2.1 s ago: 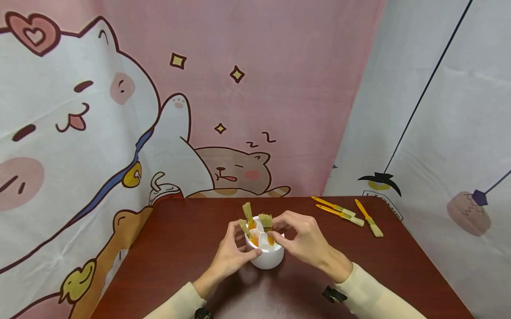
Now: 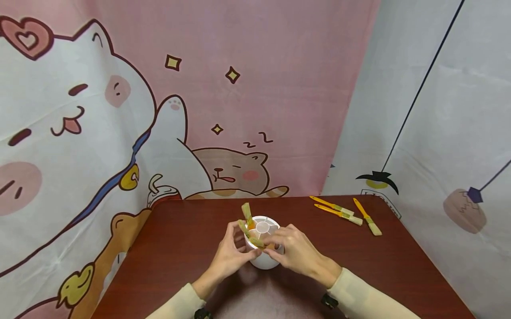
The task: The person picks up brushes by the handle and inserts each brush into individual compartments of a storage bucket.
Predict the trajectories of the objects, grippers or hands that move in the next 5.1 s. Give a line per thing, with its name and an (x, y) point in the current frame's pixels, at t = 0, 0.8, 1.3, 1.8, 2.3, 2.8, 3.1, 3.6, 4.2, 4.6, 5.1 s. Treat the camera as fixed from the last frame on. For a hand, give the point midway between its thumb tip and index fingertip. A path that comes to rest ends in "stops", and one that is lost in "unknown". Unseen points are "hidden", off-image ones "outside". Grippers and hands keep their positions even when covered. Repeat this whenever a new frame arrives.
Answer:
orange-handled paint brush: (262, 245) (261, 245) (261, 245) (261, 245) (257, 244) (252, 242) (251, 241) (250, 239) stops
orange-handled paint brush: (340, 214) (340, 214) (340, 214) (340, 214) (340, 214) (340, 214) (340, 214) (340, 214) (326, 205) (325, 205) (329, 204)
right hand: (268, 249) (284, 240) (298, 232) (310, 226) (318, 224) (325, 223) (330, 220) (336, 216) (337, 212) (339, 214) (342, 217)

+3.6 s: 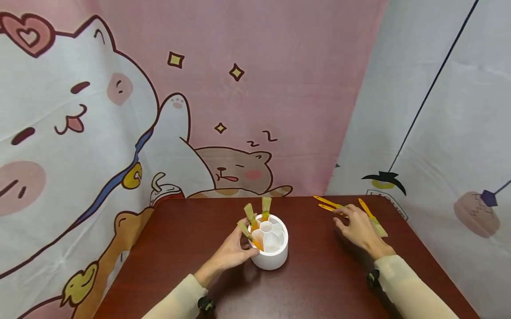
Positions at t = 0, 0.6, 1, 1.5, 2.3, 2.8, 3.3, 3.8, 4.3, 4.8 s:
orange-handled paint brush: (332, 209) (335, 212) (333, 211) (339, 210) (336, 216) (328, 226) (324, 231) (326, 232) (326, 233) (334, 232)
right hand: (341, 217) (342, 213) (344, 215) (347, 218) (346, 221) (338, 228) (334, 228) (339, 229) (332, 227) (331, 228)

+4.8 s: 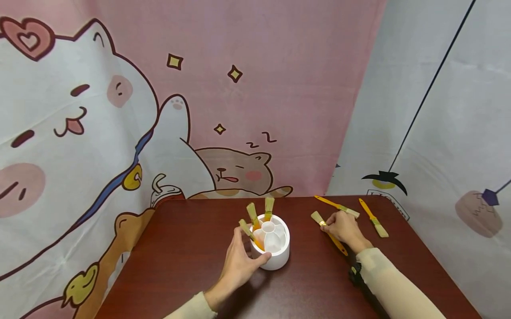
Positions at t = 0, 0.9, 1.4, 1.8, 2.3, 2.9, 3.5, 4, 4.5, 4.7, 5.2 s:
orange-handled paint brush: (329, 233) (328, 231) (323, 229) (319, 230) (314, 230) (307, 231) (299, 232) (289, 232) (282, 231) (278, 231) (275, 233)
right hand: (331, 228) (329, 225) (324, 225) (321, 225) (317, 226) (309, 228) (301, 230) (294, 232) (285, 233) (282, 233) (280, 235)

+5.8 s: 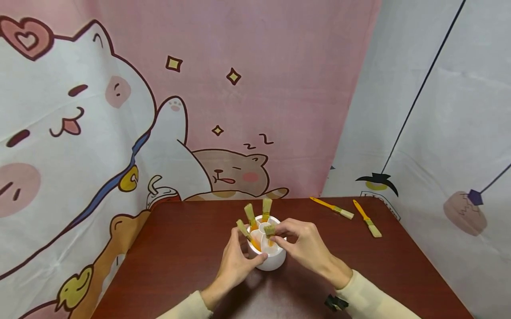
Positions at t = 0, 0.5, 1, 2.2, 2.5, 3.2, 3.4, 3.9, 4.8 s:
orange-handled paint brush: (271, 237) (269, 241) (266, 245) (262, 249) (261, 249) (257, 247) stops
right hand: (277, 239) (274, 242) (274, 247) (272, 251) (278, 246) (306, 226) (319, 218) (328, 215) (330, 218)

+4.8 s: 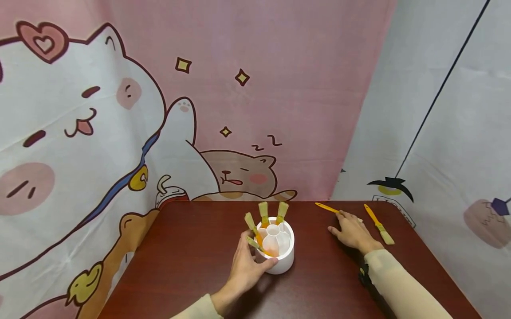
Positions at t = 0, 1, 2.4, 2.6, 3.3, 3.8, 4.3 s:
orange-handled paint brush: (337, 212) (330, 236) (333, 237) (336, 237) (336, 232) (334, 229) (329, 228)
right hand: (340, 222) (332, 241) (337, 231) (337, 231) (336, 226) (335, 222) (331, 222)

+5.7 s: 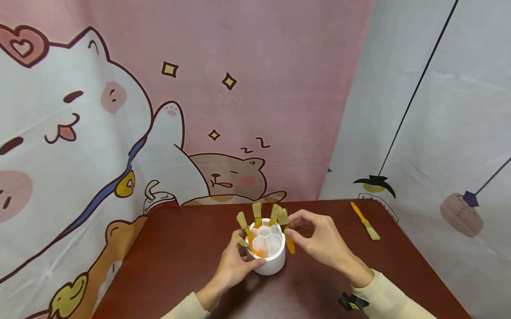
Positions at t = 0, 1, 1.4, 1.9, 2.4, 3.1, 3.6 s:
orange-handled paint brush: (287, 231) (274, 241) (274, 248) (271, 253) (270, 252) (270, 252) (263, 253)
right hand: (292, 229) (280, 244) (280, 251) (278, 255) (289, 247) (309, 234) (320, 228)

